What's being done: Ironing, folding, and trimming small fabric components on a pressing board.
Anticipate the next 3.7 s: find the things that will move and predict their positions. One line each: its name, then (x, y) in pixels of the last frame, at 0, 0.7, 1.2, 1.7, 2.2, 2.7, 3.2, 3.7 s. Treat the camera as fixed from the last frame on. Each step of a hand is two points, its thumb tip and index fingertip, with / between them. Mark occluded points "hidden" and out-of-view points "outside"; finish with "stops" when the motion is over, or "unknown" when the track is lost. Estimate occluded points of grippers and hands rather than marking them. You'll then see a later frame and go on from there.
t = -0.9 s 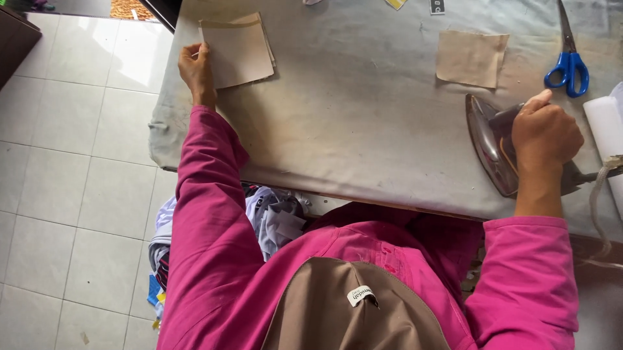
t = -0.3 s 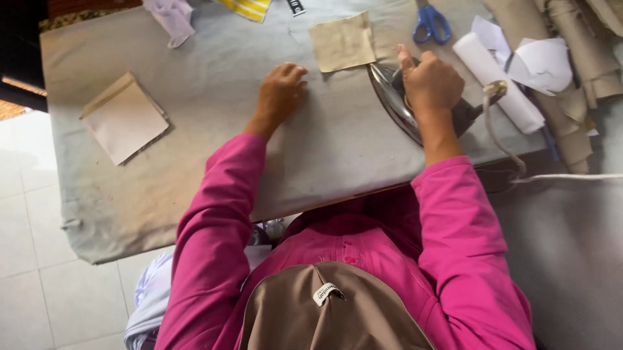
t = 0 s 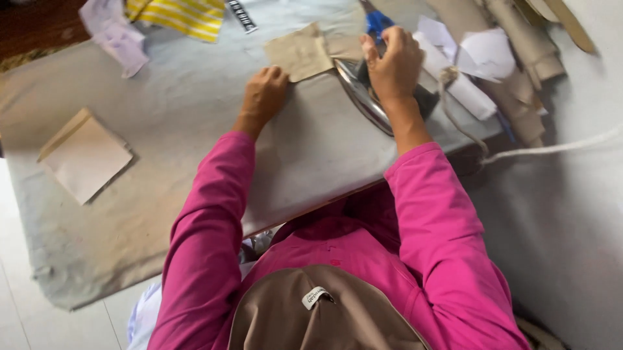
tan fabric square: (299, 53) (277, 132) (269, 134) (269, 134) (268, 131) (264, 136) stops
flat white interfacing square: (486, 54) (487, 48) (417, 124) (218, 200) (210, 215) (258, 198) (284, 189) (281, 197)
white interfacing piece with folded edge: hidden hidden hidden (272, 212) (203, 165) stops
left hand: (282, 83)/(283, 85) (261, 164)/(267, 159) (297, 178)/(291, 157) (205, 209)/(203, 204) (195, 219)/(201, 213) (259, 196)/(258, 193) (223, 191)/(223, 185) (270, 202)/(279, 193)
right hand: (366, 39)/(386, 39) (496, 74)/(481, 48) (424, 144)/(439, 125) (272, 193)/(270, 192) (241, 131)/(226, 119) (271, 201)/(271, 193) (294, 185)/(297, 186) (283, 218)/(285, 201)

